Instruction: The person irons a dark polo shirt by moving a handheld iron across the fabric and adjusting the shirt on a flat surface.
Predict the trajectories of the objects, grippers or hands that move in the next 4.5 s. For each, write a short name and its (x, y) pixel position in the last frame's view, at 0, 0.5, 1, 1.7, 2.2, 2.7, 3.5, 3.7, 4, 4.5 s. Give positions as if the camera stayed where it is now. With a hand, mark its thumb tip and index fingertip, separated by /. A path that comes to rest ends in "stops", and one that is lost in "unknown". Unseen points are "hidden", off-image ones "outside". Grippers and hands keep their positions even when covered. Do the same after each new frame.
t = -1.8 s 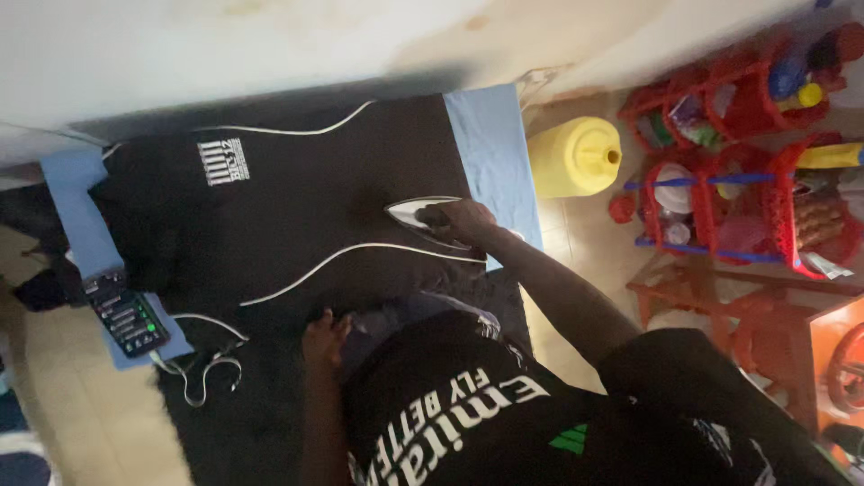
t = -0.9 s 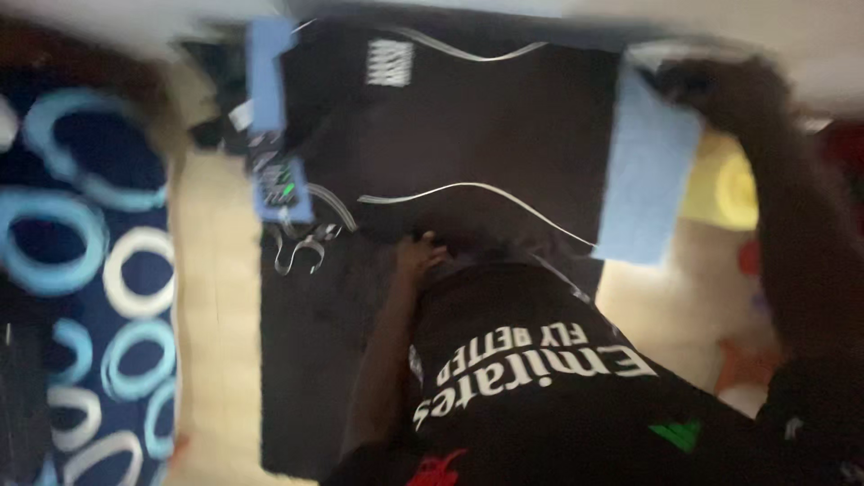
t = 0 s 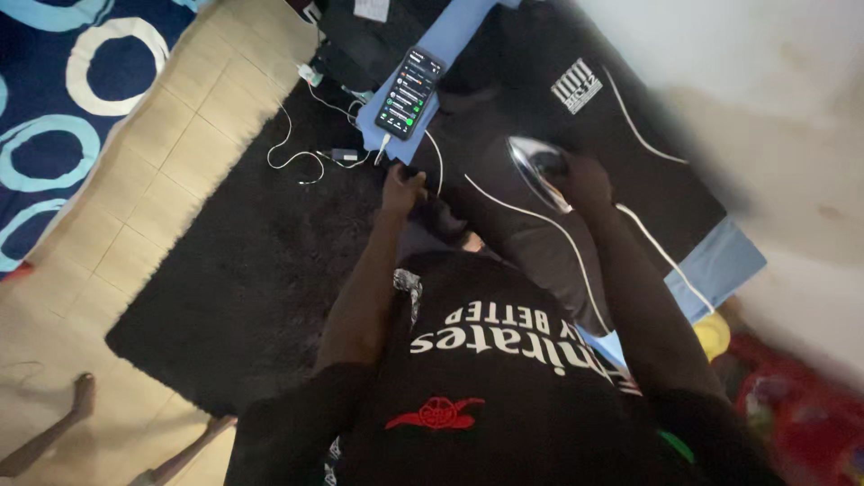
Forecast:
silver and black clothes iron: (543, 171) (497, 136) (507, 133) (514, 136) (509, 136) (514, 135) (576, 147) (590, 163) (602, 161) (634, 146)
dark polo shirt with white piping: (581, 155) (581, 155) (592, 147) (609, 168) (607, 165) (606, 158) (662, 166) stops
left hand: (423, 173)/(415, 166) (429, 143)/(418, 135) (458, 94)/(461, 79) (473, 84)/(470, 75) (472, 88)/(469, 76) (469, 88)/(470, 75) (517, 139)/(548, 101) (520, 139)/(551, 95) (529, 146)/(557, 100) (553, 153)/(567, 84)
right hand: (545, 177)/(559, 166) (500, 142)/(517, 129) (507, 148)/(512, 128) (491, 145)/(498, 134) (490, 150)/(495, 134) (498, 145)/(509, 131) (564, 161)/(576, 142) (578, 175)/(592, 161) (593, 165)/(602, 159) (621, 149)/(639, 138)

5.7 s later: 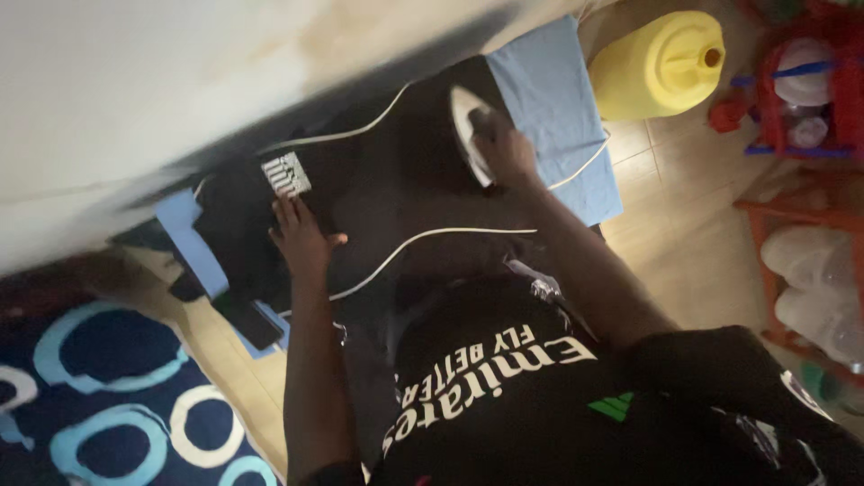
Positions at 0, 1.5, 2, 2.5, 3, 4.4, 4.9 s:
silver and black clothes iron: (477, 135) (487, 208) (392, 298) (406, 308) (418, 288) (310, 240) (316, 256)
left hand: (348, 239)/(291, 198) (352, 329)/(353, 333) (376, 333)/(367, 325) (360, 328)/(355, 320) (305, 337)/(302, 341) (239, 294)/(194, 299) (228, 294)/(184, 302)
right hand: (474, 142)/(487, 117) (486, 213)/(488, 196) (397, 305)/(381, 290) (405, 325)/(396, 303) (423, 303)/(416, 279) (314, 261)/(309, 237) (314, 267)/(299, 249)

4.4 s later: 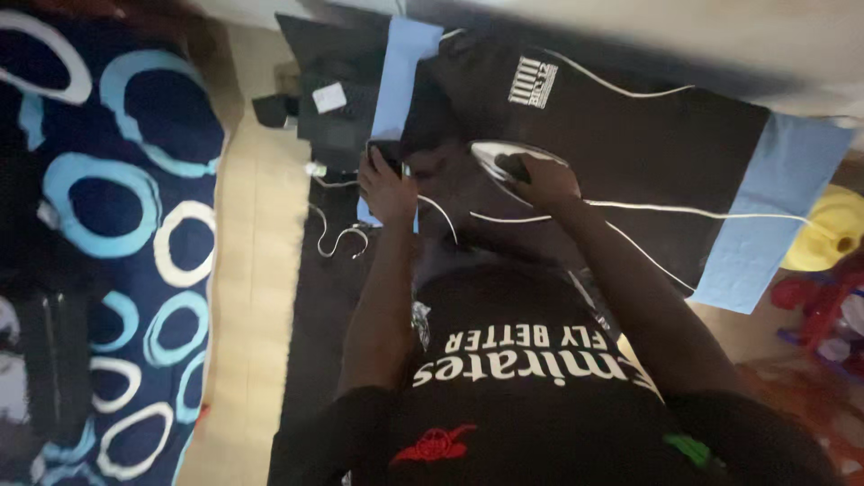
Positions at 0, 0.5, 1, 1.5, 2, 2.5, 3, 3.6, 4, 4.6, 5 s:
silver and black clothes iron: (516, 167) (522, 183) (506, 188) (495, 196) (505, 191) (508, 202) (516, 192) (511, 206) (513, 200) (504, 198) (503, 199)
black smartphone: (385, 159) (385, 159) (385, 159) (385, 159) (385, 159) (385, 159) (407, 196) stops
left hand: (406, 172)/(371, 150) (397, 166)/(361, 147) (416, 181)/(390, 149) (442, 178)/(427, 167) (439, 171)/(428, 164) (423, 159)/(414, 149) (402, 221)/(398, 205) (391, 194)/(399, 196) (407, 199)/(398, 192) (408, 205)/(395, 192) (416, 203)/(394, 191)
right hand: (508, 187)/(512, 164) (515, 191)/(509, 168) (508, 200)/(511, 179) (499, 206)/(500, 185) (498, 207)/(506, 187) (503, 205)/(516, 197) (510, 206)/(523, 192) (515, 212)/(517, 197) (515, 211)/(530, 197) (507, 207)/(522, 202) (509, 210)/(521, 200)

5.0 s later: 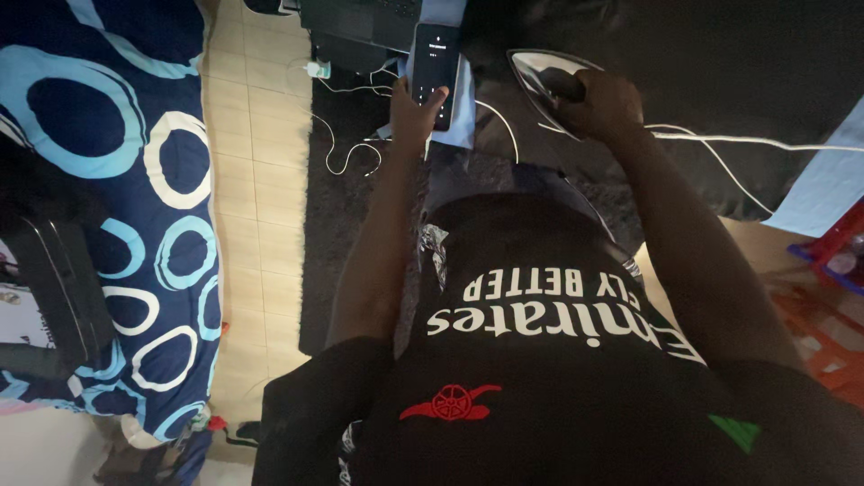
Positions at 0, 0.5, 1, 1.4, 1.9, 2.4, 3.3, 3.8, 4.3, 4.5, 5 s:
silver and black clothes iron: (553, 89) (565, 83) (564, 87) (565, 90) (569, 73) (574, 68) (587, 72) (626, 73) (698, 55) (700, 78) (668, 141)
dark polo shirt with white piping: (661, 74) (661, 74) (661, 74) (661, 74) (698, 51) (716, 41) (786, 16) stops
left hand: (442, 91)/(413, 76) (430, 109)/(413, 76) (434, 101)/(405, 60) (504, 52)/(494, 21) (507, 26)/(504, 8) (526, 40)/(526, 16) (532, 141)/(527, 70) (530, 140)/(523, 73) (526, 142)/(519, 79) (525, 140)/(519, 80) (510, 141)/(495, 120)
right hand: (560, 104)/(576, 92) (566, 98)/(584, 90) (558, 109)/(571, 93) (557, 107)/(569, 90) (559, 97)/(572, 77) (566, 96)/(578, 81) (589, 99)/(600, 78) (630, 88)/(633, 60) (698, 76)/(687, 64) (717, 90)/(704, 76) (671, 157)/(661, 143)

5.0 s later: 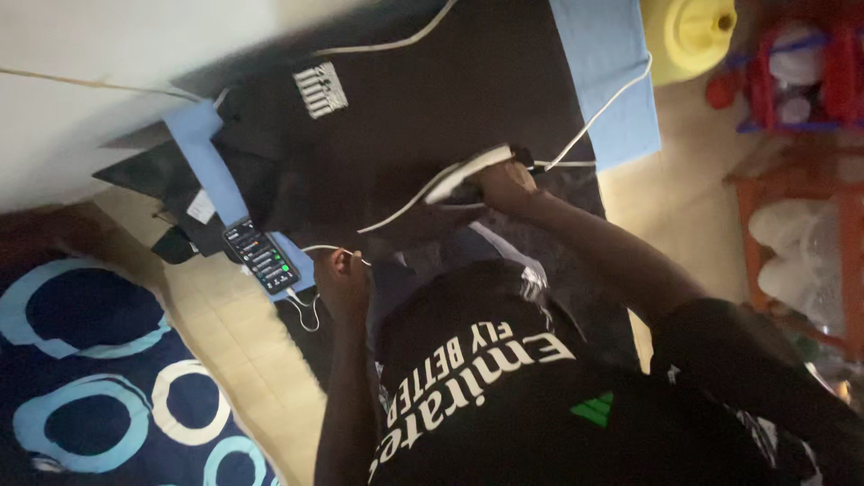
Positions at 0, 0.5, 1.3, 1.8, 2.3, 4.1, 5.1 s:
silver and black clothes iron: (473, 180) (483, 169) (510, 187) (532, 204) (552, 176) (476, 51) (354, 218)
left hand: (362, 257)/(342, 250) (350, 240)/(355, 249) (346, 305)/(328, 292) (331, 297)/(315, 295) (312, 282)/(305, 283) (357, 272)/(363, 265) (334, 267)/(328, 271)
right hand: (482, 189)/(471, 182) (488, 181)/(479, 179) (525, 212)/(517, 191) (533, 207)/(539, 206) (551, 177)/(557, 168) (460, 49)/(465, 35) (359, 221)/(349, 194)

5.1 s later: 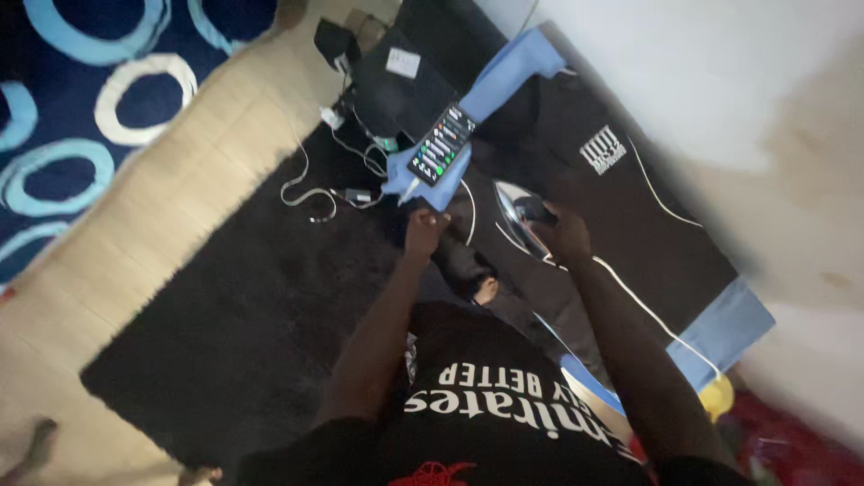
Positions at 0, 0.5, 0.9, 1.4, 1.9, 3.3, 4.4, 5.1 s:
silver and black clothes iron: (525, 219) (530, 198) (552, 213) (584, 226) (569, 236) (526, 208) (551, 176) (573, 204)
dark polo shirt with white piping: (594, 223) (594, 223) (594, 223) (594, 223) (594, 223) (667, 193) (658, 212) (710, 215)
left hand: (447, 215)/(435, 209) (445, 218)/(435, 218) (425, 201)/(419, 208) (414, 190)/(407, 194) (461, 169)/(457, 160) (486, 147)/(483, 144) (501, 142)/(494, 134) (508, 146)/(502, 136)
right hand: (530, 225)/(543, 205) (531, 209)/(539, 189) (553, 221)/(563, 194) (586, 236)/(593, 215) (571, 243)/(576, 230) (516, 220)/(526, 202) (523, 222)/(543, 200) (569, 214)/(579, 204)

